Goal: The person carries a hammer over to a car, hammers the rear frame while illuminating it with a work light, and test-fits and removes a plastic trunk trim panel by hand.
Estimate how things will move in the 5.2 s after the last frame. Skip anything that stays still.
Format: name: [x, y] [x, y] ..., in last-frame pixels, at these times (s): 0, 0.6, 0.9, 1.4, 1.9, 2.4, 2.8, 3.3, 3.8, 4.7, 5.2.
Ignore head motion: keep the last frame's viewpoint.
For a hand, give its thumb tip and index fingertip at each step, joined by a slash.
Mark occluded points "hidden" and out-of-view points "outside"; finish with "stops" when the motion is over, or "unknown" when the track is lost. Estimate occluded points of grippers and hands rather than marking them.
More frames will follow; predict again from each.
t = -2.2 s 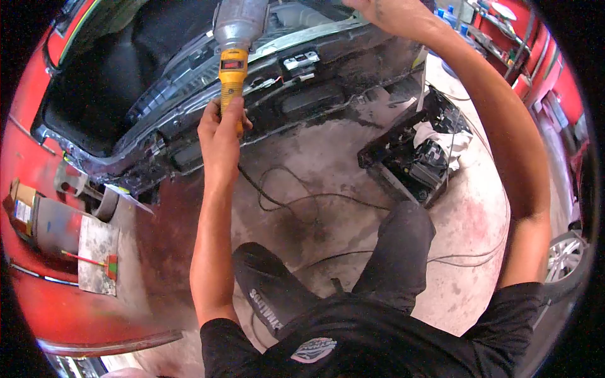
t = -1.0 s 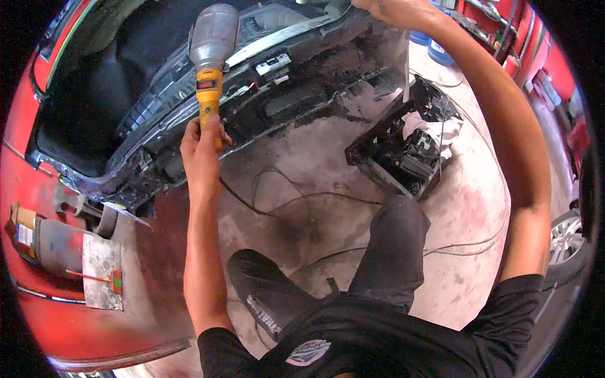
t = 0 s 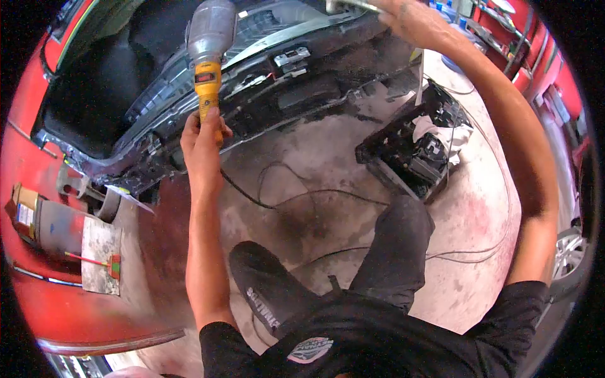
yellow-handled corded work light: [208, 68] [150, 121] [118, 156] [121, 169] [118, 173] [107, 188] [96, 201] [94, 208] [96, 214] [109, 194] [114, 187]
metal body hammer: [357, 4] [248, 21] [163, 76] [136, 104] hidden hidden hidden [116, 110] hidden hidden hidden
left hand: [212, 108]/[218, 114] [164, 150]/[173, 150] [137, 178]/[145, 178] [138, 193]/[146, 191] [137, 196]/[145, 194] [128, 207]/[134, 203] [118, 220]/[124, 215] [116, 226]/[122, 221] [117, 233]/[123, 228] [130, 219]/[135, 214] [136, 214]/[142, 211]
right hand: [388, 4]/outside [280, 24]/[263, 10] [186, 73]/[174, 61] [147, 95]/[138, 82] [130, 94]/[127, 80] [123, 111]/[123, 96] [117, 92]/[112, 78] [115, 115]/[109, 103] [98, 134]/[96, 125] [116, 99]/[112, 84] [122, 83]/[118, 67]

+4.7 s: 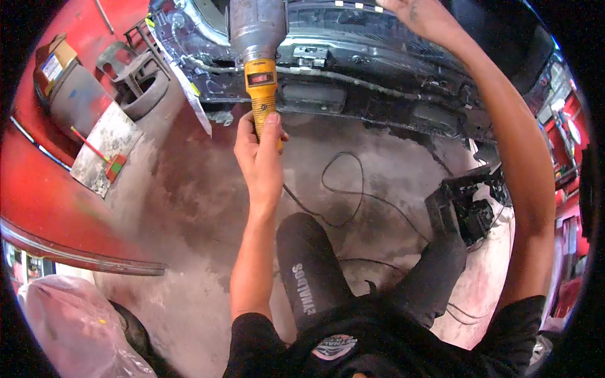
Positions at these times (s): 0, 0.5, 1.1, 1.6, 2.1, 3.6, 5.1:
yellow-handled corded work light: [259, 64] [274, 62] [287, 57] [348, 51] [419, 62] [452, 80] [451, 78]
left hand: [271, 114]/[272, 114] [286, 113]/[287, 115] [295, 108]/[297, 110] [344, 106]/[341, 107] [410, 108]/[402, 110] [442, 121]/[432, 120] [443, 119]/[433, 119]
right hand: outside outside [416, 8]/outside [502, 55]/[497, 41] [534, 71]/[531, 53] [551, 107]/[552, 92] [537, 114]/[537, 98]

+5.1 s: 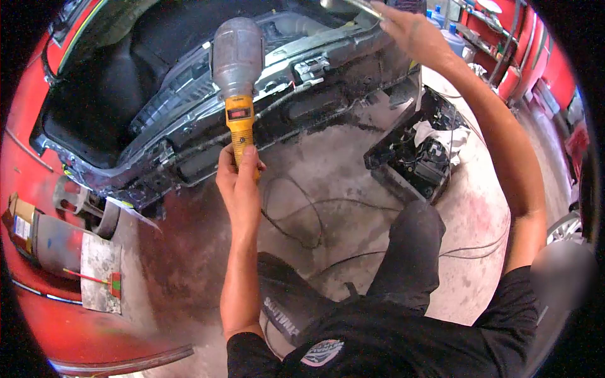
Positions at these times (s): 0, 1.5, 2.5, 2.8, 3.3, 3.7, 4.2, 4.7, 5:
yellow-handled corded work light: [238, 96] [348, 22] [311, 24] [334, 35] [344, 58] [367, 76] [361, 90] [338, 88] [350, 97]
ribbed black plastic trunk trim panel: [203, 68] [203, 68] [232, 69] [236, 67] [262, 50] [269, 55] [274, 59] [269, 59] [274, 57]
left hand: [248, 145]/[250, 145] [371, 49]/[351, 44] [210, 56]/[210, 65] [212, 53]/[215, 61] [217, 59]/[229, 36] [229, 79]/[239, 45] [234, 94]/[244, 54] [230, 94]/[239, 60] [226, 94]/[236, 60]
right hand: [386, 25]/[379, 6] [375, 39]/[353, 52] [258, 24]/[280, 34] [275, 32]/[301, 50] [291, 61]/[312, 74] [323, 78]/[339, 93] [340, 108]/[354, 115] [322, 130]/[349, 127] [333, 139]/[360, 132]

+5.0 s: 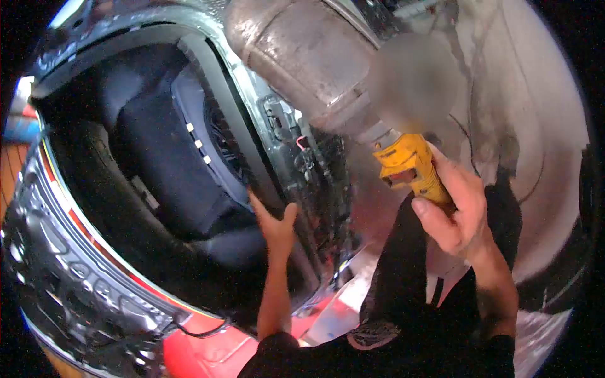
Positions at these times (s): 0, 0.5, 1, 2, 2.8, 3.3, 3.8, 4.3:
yellow-handled corded work light: [357, 118] [365, 59] [443, 75] [384, 124] [351, 205] [344, 225] [340, 205] [347, 217]
ribbed black plastic trunk trim panel: [248, 146] [247, 168] [244, 171] [256, 180] [282, 232] [294, 249] [288, 237] [297, 247]
left hand: [291, 206]/[250, 188] [294, 216]/[247, 197] [291, 215]/[247, 198] [292, 217]/[247, 197] [300, 243]/[266, 224] [295, 262]/[282, 245] [301, 257]/[280, 241] [285, 259]/[293, 245]
right hand: [422, 201]/[421, 140] [438, 119]/[408, 49] [496, 153]/[470, 64] [464, 169]/[435, 105] [423, 201]/[387, 187] [407, 224]/[371, 208] [405, 211]/[369, 189] [402, 211]/[370, 203]

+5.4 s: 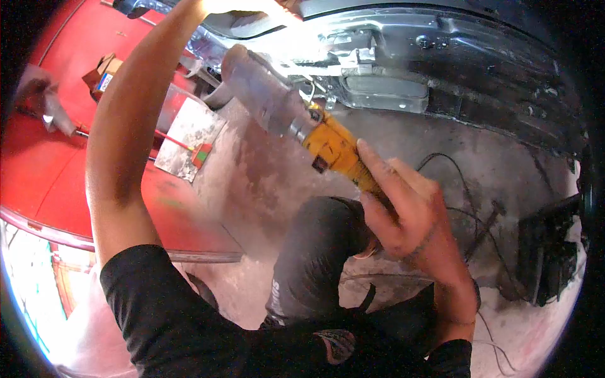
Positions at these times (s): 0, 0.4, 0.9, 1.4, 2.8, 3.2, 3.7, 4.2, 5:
yellow-handled corded work light: [302, 128] [282, 96] [285, 94] [300, 89] hidden [263, 135] [513, 99] hidden hidden
ribbed black plastic trunk trim panel: [369, 4] hidden hidden hidden hidden outside [509, 14] [502, 6] [502, 6]
left hand: [295, 26]/[313, 3] [302, 24]/outside [302, 20]/outside [307, 28]/outside unknown
right hand: [377, 201]/[365, 148] [351, 154]/[336, 104] [341, 150]/[334, 107] [348, 158]/[340, 108] unknown

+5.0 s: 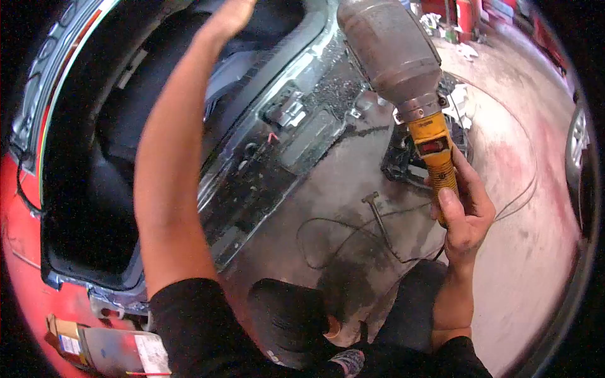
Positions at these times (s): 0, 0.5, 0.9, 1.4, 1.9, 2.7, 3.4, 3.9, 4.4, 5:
yellow-handled corded work light: [417, 106] [433, 92] [442, 97] [430, 95] [431, 95] [421, 84] [421, 96] [414, 85] [427, 91] [425, 98]
ribbed black plastic trunk trim panel: [246, 96] [246, 89] [273, 67] [237, 97] [235, 105] [228, 110] [232, 108] [235, 106] [240, 98] [233, 103]
left hand: outside [292, 1]/outside [316, 6]/[292, 7] [301, 26]/[290, 24] [288, 63]/[286, 36] [279, 61]/[284, 37] [288, 58]/[289, 35] stops
right hand: [449, 189]/[454, 145] [464, 181]/[467, 137] [467, 186]/[469, 146] [460, 186]/[462, 141] [459, 184]/[461, 138] [453, 178]/[456, 132] [450, 175]/[448, 136] [449, 169]/[445, 127] [454, 172]/[452, 130] [446, 174]/[443, 136]

